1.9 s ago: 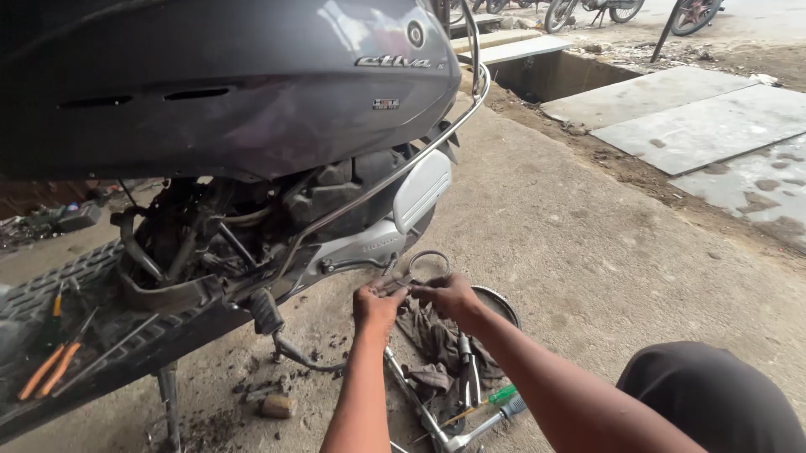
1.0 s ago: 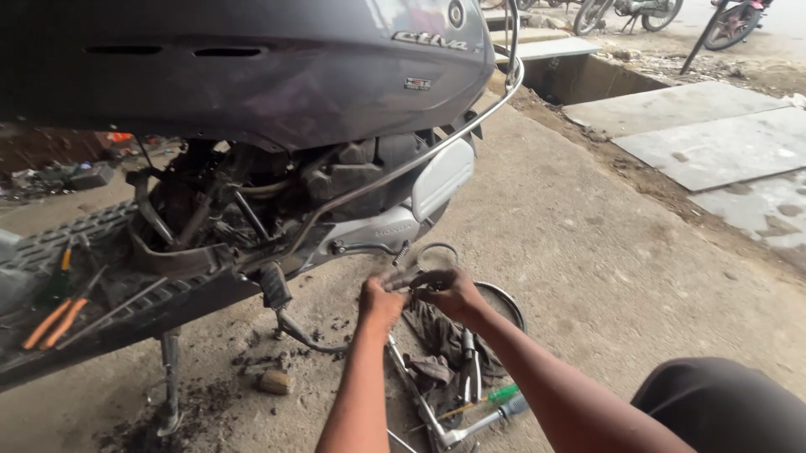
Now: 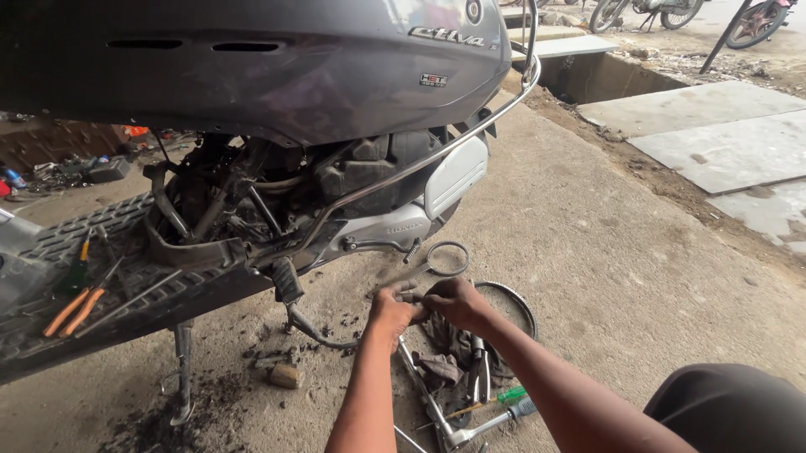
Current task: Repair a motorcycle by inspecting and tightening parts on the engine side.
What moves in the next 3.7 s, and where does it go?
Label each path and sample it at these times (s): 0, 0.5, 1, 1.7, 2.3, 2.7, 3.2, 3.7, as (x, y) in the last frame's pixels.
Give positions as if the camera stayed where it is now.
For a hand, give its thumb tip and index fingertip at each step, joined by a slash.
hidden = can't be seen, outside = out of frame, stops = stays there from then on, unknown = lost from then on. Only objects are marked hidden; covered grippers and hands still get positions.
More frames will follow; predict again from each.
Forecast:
handful of small bolts: (413, 299) (411, 304) (420, 322) (404, 288) (393, 264) (391, 263) (392, 266) (394, 272)
left hand: (423, 309)/(417, 285) (415, 313)/(408, 290) (417, 314)/(423, 309) (417, 298)/(412, 300) (398, 258)/(399, 261) (396, 255)/(399, 261) (399, 259)/(402, 261) (402, 266)/(402, 268)
right hand: (426, 299)/(428, 303) (443, 302)/(426, 291) (429, 300)/(423, 293) (426, 284)/(423, 281) (449, 222)/(454, 223) (443, 211)/(440, 206) (433, 206)/(429, 198) (460, 223)/(450, 218)

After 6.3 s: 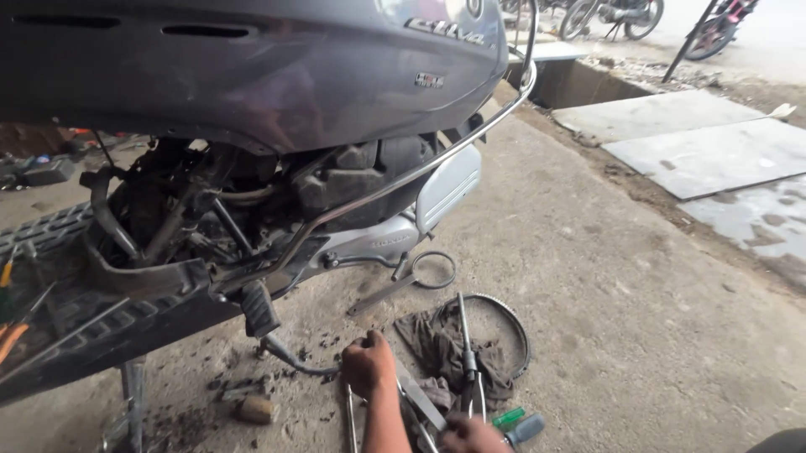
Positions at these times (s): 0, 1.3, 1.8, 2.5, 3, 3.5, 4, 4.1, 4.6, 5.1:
T-handle socket wrench: (428, 409) (488, 260) (493, 261) (487, 255) (489, 262) (486, 266) (482, 268) (482, 267) (493, 284) (477, 341)
left hand: (373, 330)/(373, 343) (468, 242)/(479, 251) (477, 239)/(478, 251) (481, 238)/(471, 252) (481, 245)/(474, 253) (476, 246)/(465, 257) (476, 248)/(469, 259) (478, 248)/(467, 257) (487, 268)/(477, 272) (431, 328)/(427, 331)
right hand: (446, 436)/(446, 418) (479, 254)/(486, 269) (507, 245)/(494, 258) (517, 274)/(505, 295) (524, 277)/(516, 292) (553, 243)/(526, 273) (520, 289)/(522, 267) (516, 295)/(517, 275) (512, 299)/(490, 320) (471, 359)/(468, 367)

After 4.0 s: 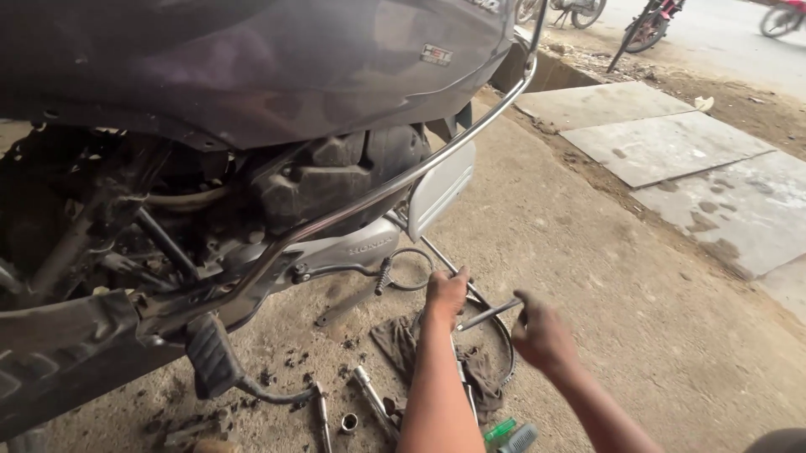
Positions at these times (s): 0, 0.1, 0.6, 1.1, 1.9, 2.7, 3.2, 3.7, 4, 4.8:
T-handle socket wrench: (461, 279) (461, 278) (472, 297) (453, 356) (415, 428) stops
handful of small bolts: hidden hidden hidden hidden (389, 374) (379, 341) (376, 341) (379, 343) (378, 343) (371, 346)
left hand: (467, 269)/(456, 279) (468, 269)/(453, 276) (478, 291)/(464, 293) (412, 354)/(405, 356) (384, 376)/(389, 356) (385, 350)/(387, 333) (381, 352)/(384, 334) (383, 355)/(386, 337) (384, 354)/(386, 336) (376, 356)/(379, 339)
right hand: (519, 320)/(519, 293) (514, 326)/(513, 301) (507, 328)/(483, 352) (460, 394)/(456, 403) (415, 377)/(413, 371) (370, 261)/(365, 260) (367, 255)/(365, 254) (373, 260)/(374, 256) (378, 256)/(376, 252) (378, 257)/(373, 260)

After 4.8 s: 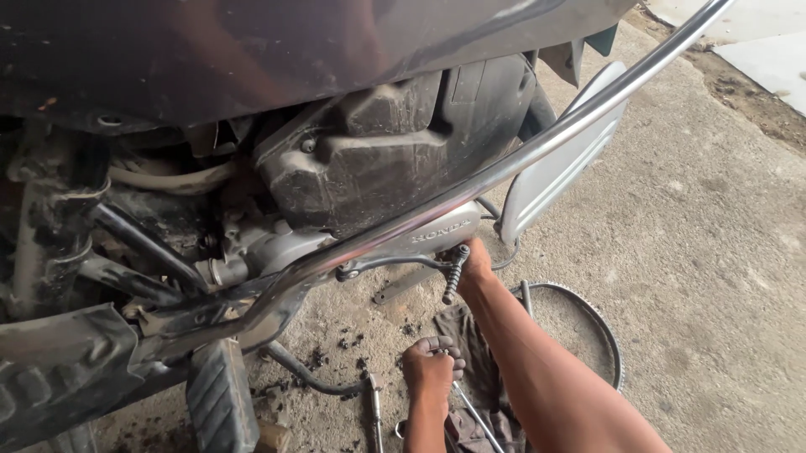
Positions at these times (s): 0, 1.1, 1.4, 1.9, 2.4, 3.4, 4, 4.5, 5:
T-handle socket wrench: (476, 418) (472, 403) (467, 383) (487, 330) (486, 312) (523, 347) (526, 385) (608, 362) (516, 319)
dirty grey-brown rag: (480, 375) (480, 375) (480, 375) (480, 375) (480, 375) (480, 375) (497, 348) (490, 364) (490, 364)
left hand: (447, 366)/(451, 344) (440, 399)/(437, 396) (448, 376)/(438, 387) (501, 305)/(492, 322) (504, 295)/(489, 300) (502, 369)/(465, 359) (469, 329)/(460, 340) (466, 340)/(472, 370) (463, 269)/(473, 278)
right hand: (456, 235)/(449, 239) outside/(505, 445) outside/(500, 437) (599, 392)/(531, 377) (549, 368)/(529, 367) (600, 398)/(591, 403) outside (689, 450)/(662, 442) (580, 370)/(575, 382)

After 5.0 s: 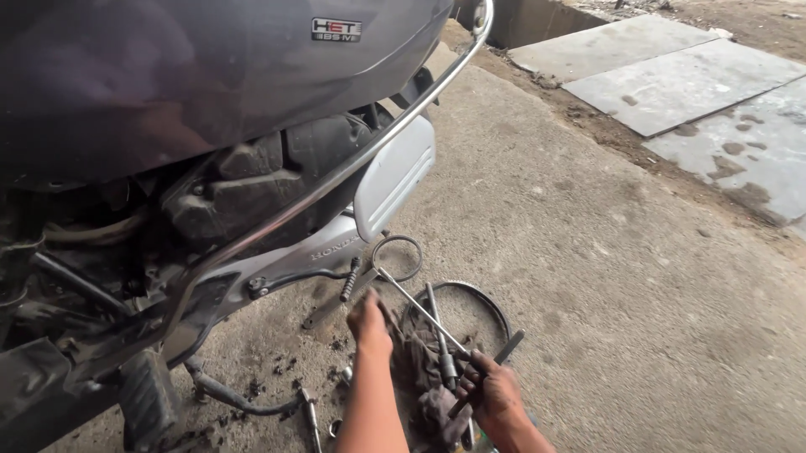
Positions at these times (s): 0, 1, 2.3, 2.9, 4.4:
T-handle socket wrench: (437, 325) (423, 299) (410, 315) (408, 316) (410, 309)
left hand: (371, 287)/(382, 293) (365, 261)/(366, 264) (431, 322)/(429, 334) (420, 316)/(420, 326) (421, 306)/(411, 313)
right hand: (476, 351)/(472, 362) (455, 330)/(445, 325) (446, 353)/(456, 365) (458, 362)/(466, 353) (484, 340)/(456, 365)

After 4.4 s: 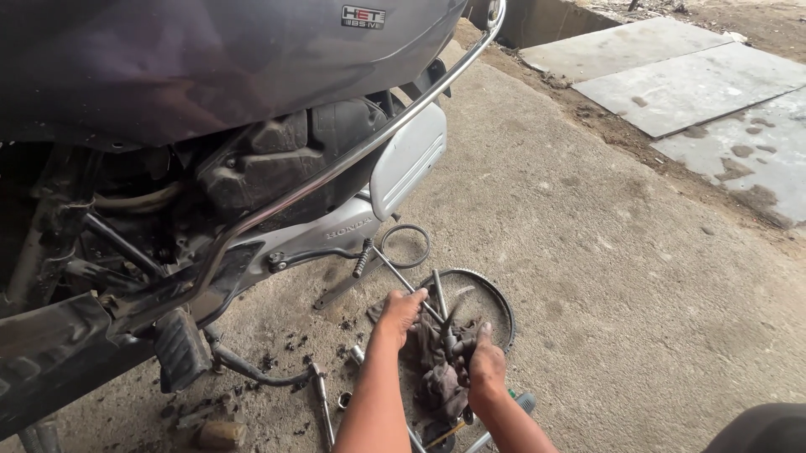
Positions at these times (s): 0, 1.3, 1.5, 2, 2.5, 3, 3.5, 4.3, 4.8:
T-handle socket wrench: (416, 293) (434, 294) (436, 287) (437, 305) (428, 315) (419, 363) (394, 386) (408, 362) (401, 317)
left hand: (426, 291)/(416, 298) (440, 304)/(436, 313) (397, 322)/(389, 317) (377, 340)/(380, 334) (357, 333)/(359, 323) (324, 343)/(325, 361) (296, 342)/(308, 352) (340, 284)/(346, 289) (346, 243)/(340, 240)
right hand: (490, 326)/(461, 350) (445, 334)/(438, 337) (447, 332)/(444, 339) (447, 369)/(451, 372) (457, 390)/(452, 394) (452, 433)/(451, 419) (432, 443)/(434, 445) (456, 425)/(450, 415) (429, 368)/(427, 369)

